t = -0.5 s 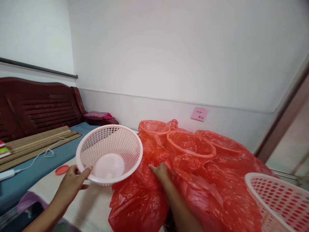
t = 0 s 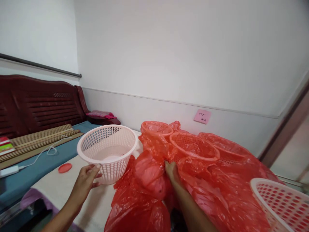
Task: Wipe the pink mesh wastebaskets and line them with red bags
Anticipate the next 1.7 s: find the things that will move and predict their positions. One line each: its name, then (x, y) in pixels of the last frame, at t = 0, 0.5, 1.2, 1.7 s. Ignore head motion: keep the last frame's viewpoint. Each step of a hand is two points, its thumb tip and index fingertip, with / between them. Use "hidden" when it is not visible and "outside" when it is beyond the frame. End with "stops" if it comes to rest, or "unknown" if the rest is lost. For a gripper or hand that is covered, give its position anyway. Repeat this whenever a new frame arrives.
pink mesh wastebasket: (109, 153) (108, 152) (119, 159) (116, 166)
filled red plastic bag: (152, 164) (152, 148) (151, 105) (106, 140)
left hand: (101, 163)/(97, 165) (83, 171)/(81, 171) (100, 165)/(95, 153) (100, 160)/(95, 160)

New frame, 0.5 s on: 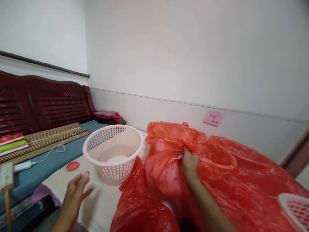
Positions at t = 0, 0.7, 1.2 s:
pink mesh wastebasket: (114, 153) (125, 162) (122, 168)
filled red plastic bag: (160, 152) (163, 105) (112, 141)
left hand: (89, 173)/(87, 172) (106, 167)/(101, 154) (106, 162)/(101, 161)

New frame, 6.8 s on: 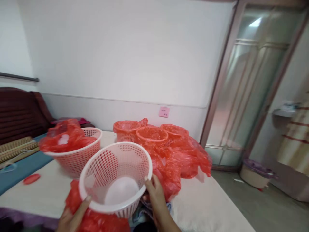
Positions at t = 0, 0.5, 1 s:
pink mesh wastebasket: (117, 180) (121, 173) (121, 172)
gray cleaning cloth: (151, 209) (151, 209) (145, 201)
right hand: (144, 176)/(144, 174) (145, 165)/(143, 165) (141, 211)/(140, 204)

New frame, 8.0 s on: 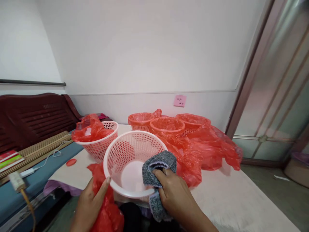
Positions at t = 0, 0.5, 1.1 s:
pink mesh wastebasket: (134, 165) (131, 163) (132, 179)
red plastic bag: (105, 203) (102, 187) (106, 213)
gray cleaning cloth: (158, 180) (160, 170) (159, 173)
left hand: (110, 178)/(110, 177) (125, 182)/(125, 183) (103, 176)/(102, 177)
right hand: (165, 186)/(152, 172) (167, 172)/(159, 159) (163, 171)/(156, 157)

